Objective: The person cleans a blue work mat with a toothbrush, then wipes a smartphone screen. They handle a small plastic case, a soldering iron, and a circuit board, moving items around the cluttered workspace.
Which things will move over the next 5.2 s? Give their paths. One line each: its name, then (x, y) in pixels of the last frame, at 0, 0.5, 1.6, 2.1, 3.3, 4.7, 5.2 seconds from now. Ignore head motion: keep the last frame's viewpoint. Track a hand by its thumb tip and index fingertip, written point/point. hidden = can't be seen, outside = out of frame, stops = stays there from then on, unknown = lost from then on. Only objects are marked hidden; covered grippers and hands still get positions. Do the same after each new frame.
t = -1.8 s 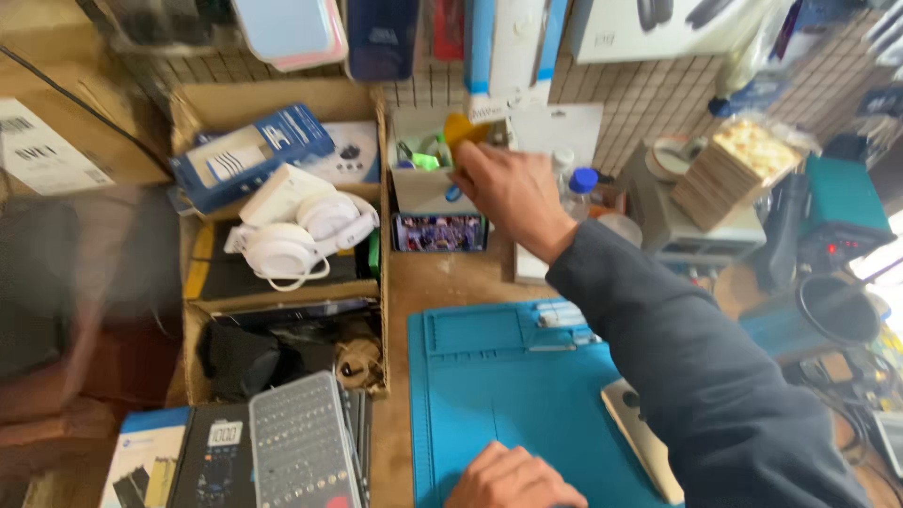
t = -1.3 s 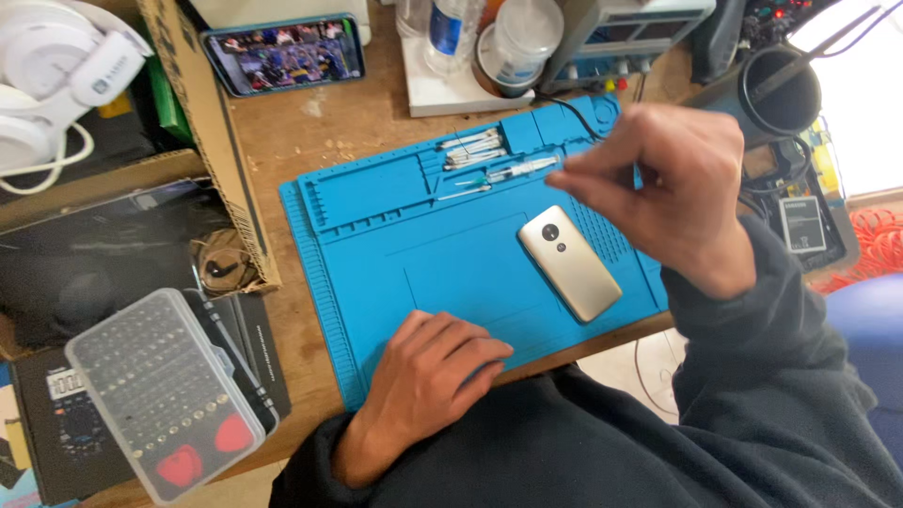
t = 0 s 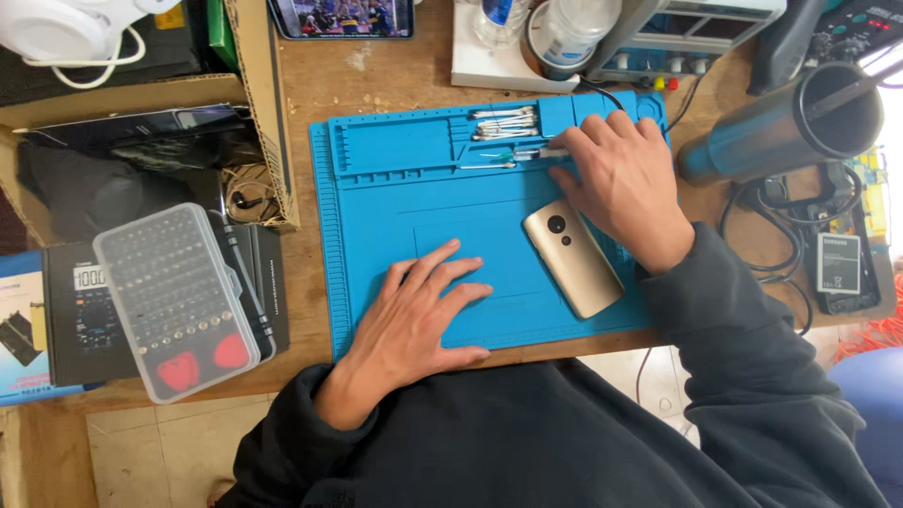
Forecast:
gold smartphone: (573, 258) (573, 258) (573, 258) (570, 258) (584, 254) (142, 219) (212, 194)
clear plastic screwdriver bit case: (178, 302) (178, 302) (178, 302) (178, 302) (269, 314) (361, 311) (408, 337)
syringe with green tip: (525, 154) (502, 135) (418, 141) stops
left hand: (488, 366)/(485, 301) (482, 365)/(481, 300) (484, 366)/(478, 306) (485, 346)/(483, 305) (318, 361)/(279, 342) (410, 386)/(401, 340) (452, 378)/(431, 341)
right hand: (560, 179)/(564, 154) (521, 152)/(531, 135) (466, 201)/(496, 189) (569, 313)/(602, 259) (594, 279)/(605, 272) (93, 230)/(137, 235) (204, 273)/(224, 269)

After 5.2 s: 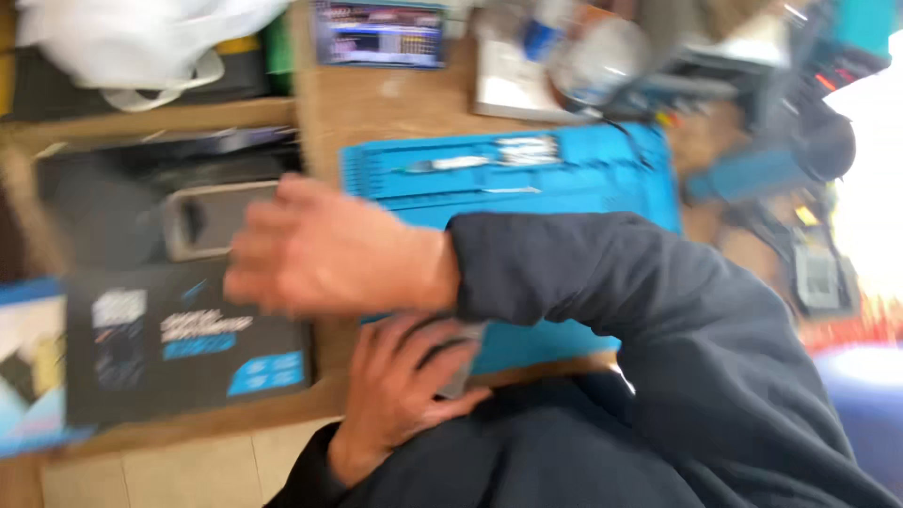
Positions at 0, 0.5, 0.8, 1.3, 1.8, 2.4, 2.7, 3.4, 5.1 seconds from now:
clear plastic screwdriver bit case: (444, 353) (445, 310) (441, 310) (452, 302) (466, 290) (510, 261) (516, 270) (516, 271) (470, 250)
left hand: (491, 389)/(468, 355) (484, 377)/(468, 344) (478, 375)/(465, 342) (454, 358)/(456, 343) (493, 343)/(470, 319) (557, 328)/(551, 309) (554, 336)/(546, 312) (553, 340)/(543, 311) (509, 322)/(520, 290)
right hand: (243, 304)/(263, 298) (678, 411)/(655, 378) (692, 409)/(672, 388) (532, 484)/(528, 459) (568, 350)/(541, 323) (541, 303)/(534, 290) (546, 300)/(548, 301) (541, 295)/(558, 304) (785, 341)/(754, 339)

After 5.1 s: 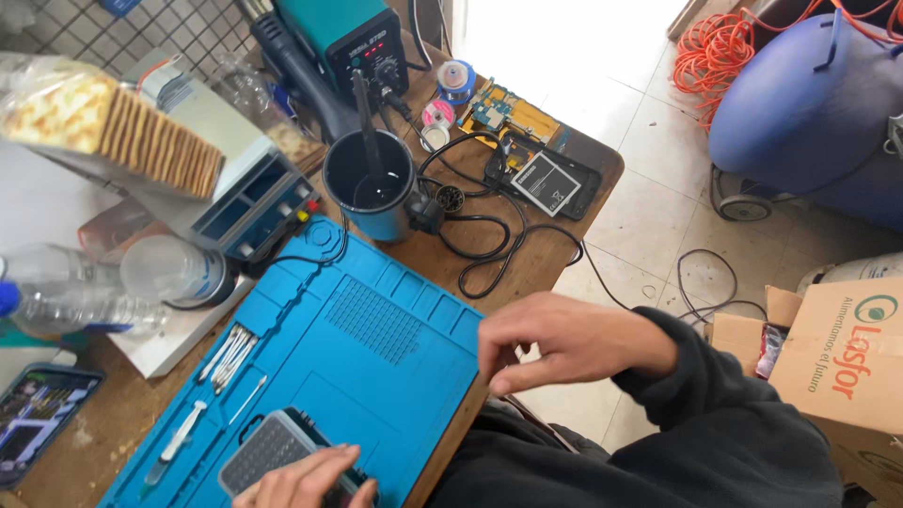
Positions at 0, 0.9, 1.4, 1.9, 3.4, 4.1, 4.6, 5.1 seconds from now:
clear plastic screwdriver bit case: (282, 466) (281, 467) (280, 468) (281, 459) (284, 456) (282, 476) (282, 490) (275, 493)
opened black phone with Samsung battery: (546, 181) (546, 181) (546, 181) (546, 181) (540, 179) (543, 182) (570, 184) (485, 338)
blue solder spool with copper wick on top: (456, 79) (453, 80) (458, 98) (465, 89) (408, 361) stops
small white and pink wick spool: (439, 114) (439, 114) (439, 114) (443, 114) (399, 420) stops
right hand: (492, 396)/(493, 389) (459, 99)/(438, 78) (439, 136)/(448, 94) (446, 120)/(460, 104) (530, 217)/(557, 154) (550, 224)/(557, 158) (577, 235)/(581, 161) (534, 381)/(469, 294)

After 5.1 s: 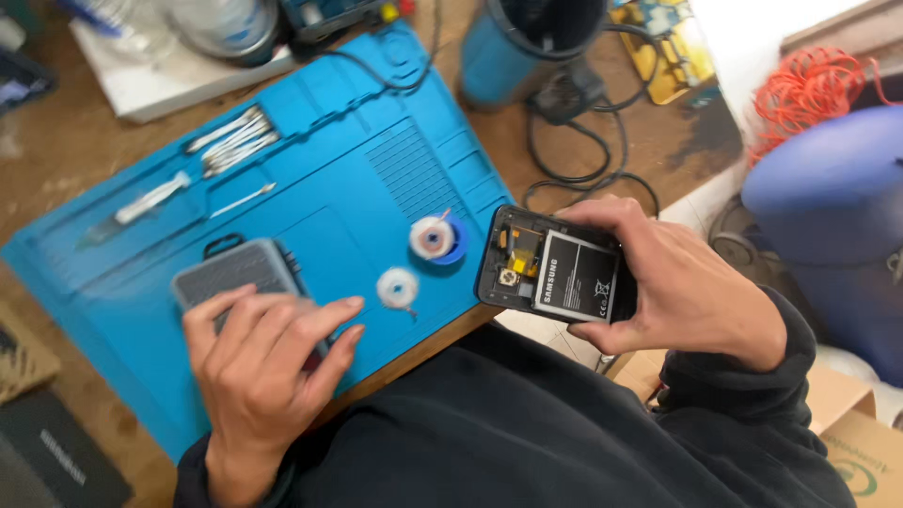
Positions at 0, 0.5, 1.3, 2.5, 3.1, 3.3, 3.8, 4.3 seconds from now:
clear plastic screwdriver bit case: (247, 303) (292, 327) stops
opened black phone with Samsung battery: (556, 270) (225, 359) outside hidden hidden hidden hidden hidden
gold clamp holder with circuit board: (667, 49) (667, 49) (667, 49) (667, 49) (667, 49) (667, 49) (681, 75) (705, 108)
left hand: (362, 321)/(360, 305) (167, 468)/(50, 375) outside outside (391, 449)/(409, 418) (415, 422)/(430, 406) (418, 398)/(432, 379) (425, 407)/(436, 383)
right hand: (584, 336)/(575, 217) (275, 416)/(180, 318) outside (30, 464)/(28, 469) (647, 225)/(664, 214) (680, 169)/(778, 119) (671, 129)/(748, 79) (699, 155)/(798, 104)

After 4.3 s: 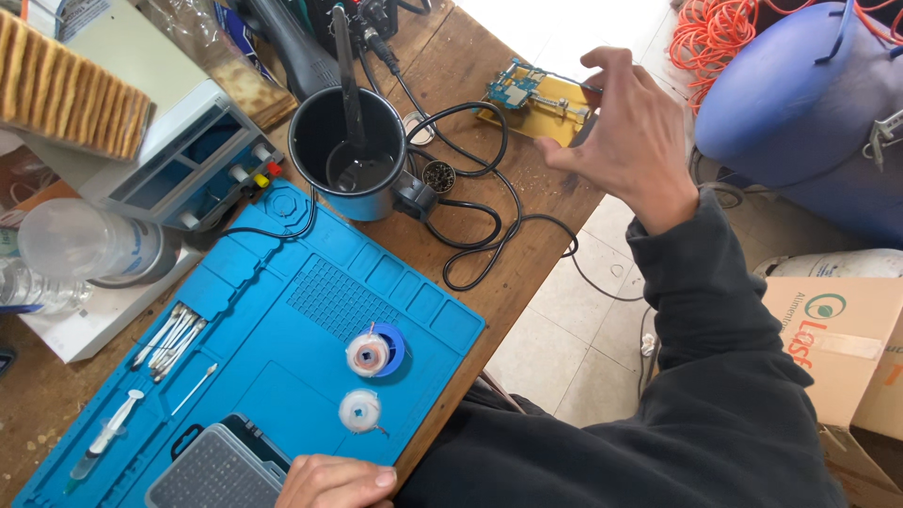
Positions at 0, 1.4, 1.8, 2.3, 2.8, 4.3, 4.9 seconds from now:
gold clamp holder with circuit board: (538, 106) (313, 484) outside outside outside outside hidden
small round tin of brass wool: (437, 178) hidden hidden hidden hidden hidden (459, 185)
left hand: (397, 503)/(393, 475) outside/(247, 429) outside outside outside unknown
right hand: (542, 151)/(591, 75) (421, 503)/(379, 361) outside outside outside outside (468, 203)/(464, 165)

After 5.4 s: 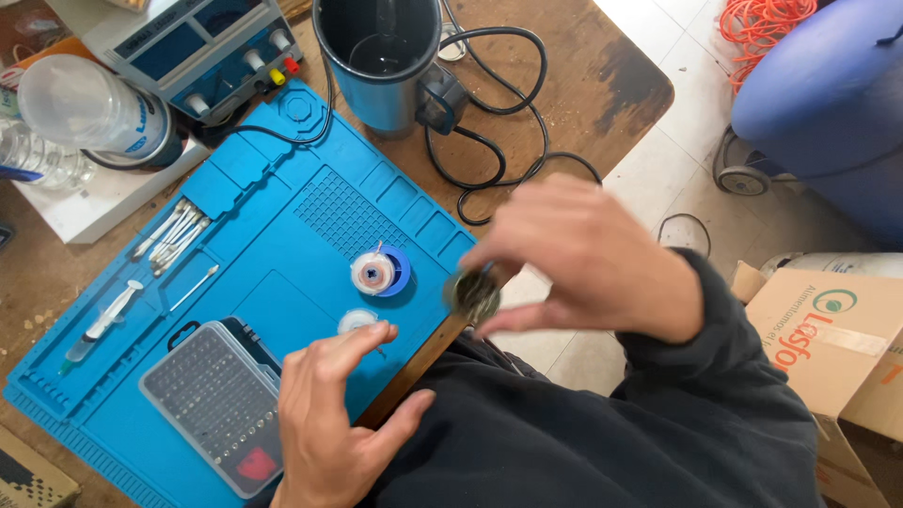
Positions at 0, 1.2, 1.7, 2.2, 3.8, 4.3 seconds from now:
small round tin of brass wool: (473, 294) (411, 376) (421, 384) (423, 396) (389, 384) (391, 398)
left hand: (428, 395)/(387, 339) (424, 378)/(406, 337) (429, 387)/(418, 346) (427, 391)/(422, 357) (367, 410)/(411, 346) (418, 402)/(390, 363)
right hand: (474, 331)/(477, 272) outside outside outside unknown

